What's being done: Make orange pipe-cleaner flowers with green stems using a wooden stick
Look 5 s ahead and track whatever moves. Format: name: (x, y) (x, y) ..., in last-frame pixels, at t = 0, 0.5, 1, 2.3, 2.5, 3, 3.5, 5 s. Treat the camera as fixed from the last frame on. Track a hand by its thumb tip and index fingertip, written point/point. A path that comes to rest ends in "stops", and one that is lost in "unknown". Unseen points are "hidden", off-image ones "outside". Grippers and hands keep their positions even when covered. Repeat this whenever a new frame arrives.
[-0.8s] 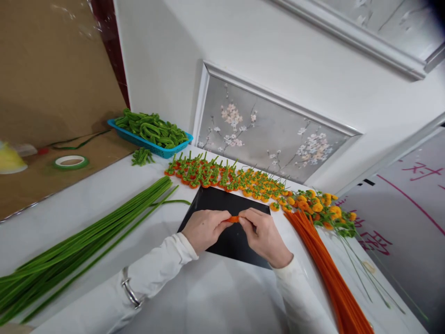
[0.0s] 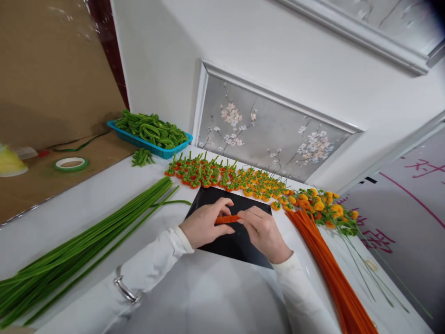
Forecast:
orange pipe-cleaner coil: (227, 220) (232, 219) (233, 218) (235, 219) (235, 219) (230, 222) (229, 224) (219, 223)
thin wooden stick: hidden hidden hidden (249, 221) (250, 221) (246, 224) (246, 224) (239, 223)
left hand: (231, 229)/(234, 207) (228, 219)/(228, 227) (231, 222)/(233, 218) (230, 219)/(231, 218) (230, 218)/(232, 218) (235, 231)/(237, 207) (237, 233)/(239, 220) (229, 227)/(232, 227)
right hand: (242, 218)/(235, 218) (241, 220)/(236, 218) (246, 219)/(241, 216) (250, 223)/(246, 221) (251, 223)/(246, 220) (248, 226)/(241, 222) (244, 225)/(241, 225) (233, 210)/(229, 210)

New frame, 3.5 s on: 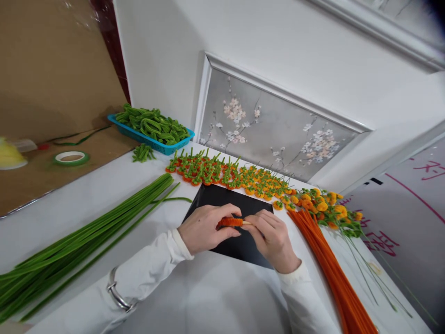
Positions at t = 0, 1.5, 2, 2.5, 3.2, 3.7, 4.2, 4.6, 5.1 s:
orange pipe-cleaner coil: (230, 223) (220, 221) (224, 224) (222, 216) (217, 203) (218, 203) (218, 206) (224, 216) (232, 217)
green pipe cleaner: (126, 233) (126, 233) (126, 240) (211, 206) (271, 218) (274, 223) (278, 223) (271, 226) (266, 226)
left hand: (238, 232)/(241, 219) (230, 226)/(233, 226) (228, 226)/(231, 227) unknown
right hand: (246, 225)/(243, 224) (235, 209)/(231, 208) (129, 231)/(132, 236) (231, 210)/(211, 207) (274, 223)/(268, 220) (276, 225)/(270, 222) (277, 224)/(271, 221) (263, 225)/(256, 221) (261, 223)/(255, 222)

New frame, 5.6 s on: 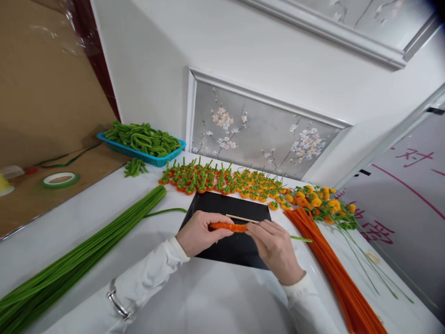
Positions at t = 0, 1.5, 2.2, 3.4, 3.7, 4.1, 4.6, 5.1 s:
orange pipe-cleaner coil: (229, 227) (237, 229) (233, 234) (233, 240) (239, 235) (225, 201) (238, 211) (230, 208)
green pipe cleaner: (254, 230) (254, 230) (252, 226) (251, 229) (255, 225) (247, 210) (253, 211) (245, 211)
left hand: (231, 231)/(234, 228) (230, 236)/(236, 234) (233, 233)/(239, 228) (238, 238)/(241, 236) (232, 247)/(242, 226) (217, 210)/(221, 198) (241, 232)/(240, 226) (235, 223)/(235, 216)
right hand: (250, 230)/(245, 229) (258, 228)/(250, 230) (258, 225)/(251, 225) (254, 228)/(247, 233) (260, 226)/(252, 221) (269, 229)/(255, 233) (262, 230)/(252, 229) (244, 240)/(244, 245)

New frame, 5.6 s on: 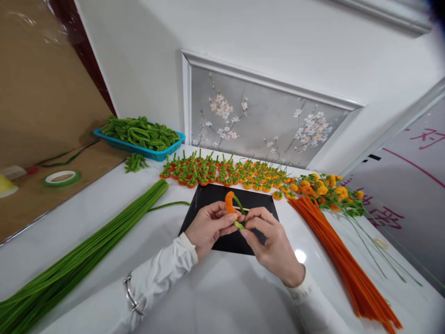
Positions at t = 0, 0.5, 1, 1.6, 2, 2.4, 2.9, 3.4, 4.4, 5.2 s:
orange pipe-cleaner coil: (229, 202) (236, 212) (235, 214) (229, 210) (231, 210) (232, 211) (230, 219) (232, 213) (230, 221) (233, 228)
green pipe cleaner: (240, 205) (244, 206) (245, 207) (239, 225) (239, 226) (239, 223) (235, 222) (240, 227) (234, 234) (241, 225)
left hand: (239, 217)/(236, 215) (246, 229)/(240, 225) (240, 217)/(245, 219) (234, 208)/(236, 212) (239, 214)/(240, 218) (240, 216)/(239, 217) (231, 208)/(232, 204) (237, 217)/(236, 204) (236, 214)/(240, 207) (244, 230)/(246, 229)
right hand: (247, 230)/(246, 235) (256, 221)/(252, 225) (260, 219)/(258, 223) (248, 234)/(248, 241) (245, 229)/(243, 235) (242, 226)/(237, 231) (240, 231)/(232, 232) (242, 228)/(237, 234) (247, 223)/(241, 223) (251, 227)/(240, 228)

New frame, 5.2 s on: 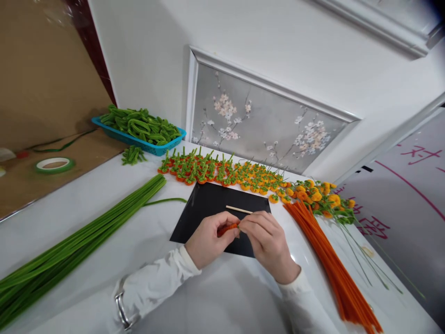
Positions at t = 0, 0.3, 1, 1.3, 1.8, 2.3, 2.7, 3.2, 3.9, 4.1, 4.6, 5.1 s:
orange pipe-cleaner coil: (230, 227) (240, 234) (233, 232) (230, 229) (227, 236) (228, 227) (229, 229) (236, 221) (238, 218) (243, 216) (233, 222) (233, 226)
green pipe cleaner: (238, 225) (238, 247) (241, 224) (239, 222) (240, 224) (241, 222) (239, 226) (214, 233) (223, 232) (225, 232) (234, 242) (250, 247)
left hand: (241, 230)/(243, 229) (246, 235)/(243, 237) (241, 226)/(239, 223) (235, 208)/(238, 224) (241, 223)/(237, 239) (237, 216)/(235, 233) (235, 209)/(237, 220) (235, 218)/(232, 219) (236, 212)/(232, 221) (239, 220)/(239, 219) (242, 229)/(238, 213) (239, 225)/(238, 227)
right hand: (248, 228)/(237, 228) (254, 222)/(248, 225) (256, 221)/(249, 214) (248, 224)/(242, 228) (252, 222)/(248, 226) (254, 227)/(251, 225) (242, 227)/(233, 229) (243, 225)/(240, 228) (247, 222)/(242, 228) (250, 220)/(244, 224) (241, 224)/(238, 232) (240, 229)/(235, 226)

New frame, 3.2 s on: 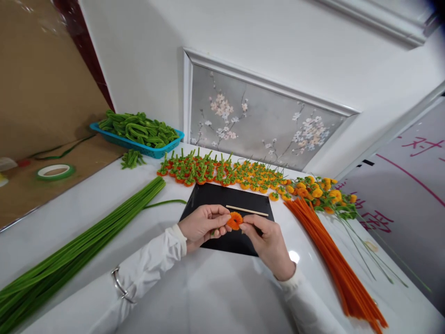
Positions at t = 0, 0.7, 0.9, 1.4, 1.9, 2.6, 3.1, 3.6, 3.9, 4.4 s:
orange pipe-cleaner coil: (235, 221) (237, 217) (242, 215) (232, 222) (232, 226) (220, 220) (226, 230) (227, 232) (232, 230) (228, 225)
green pipe cleaner: (213, 233) (222, 232) (225, 232) (234, 241) (250, 246) (237, 252) (239, 275) (244, 277) (253, 266) (252, 253)
left hand: (234, 217)/(231, 219) (234, 212)/(231, 220) (238, 220)/(238, 218) (241, 229)/(237, 213) (238, 225)/(237, 227) (234, 217)/(243, 203) (234, 213)/(236, 222) (240, 223)/(238, 228) (238, 225)/(238, 226) (227, 223)/(235, 220)
right hand: (243, 224)/(240, 227) (246, 221)/(242, 227) (249, 219)/(244, 224) (240, 223)/(237, 232) (239, 229)/(235, 225) (236, 225)/(231, 222) (244, 227)/(237, 232) (248, 227)/(245, 230) (251, 223)/(247, 226) (242, 229)/(234, 223)

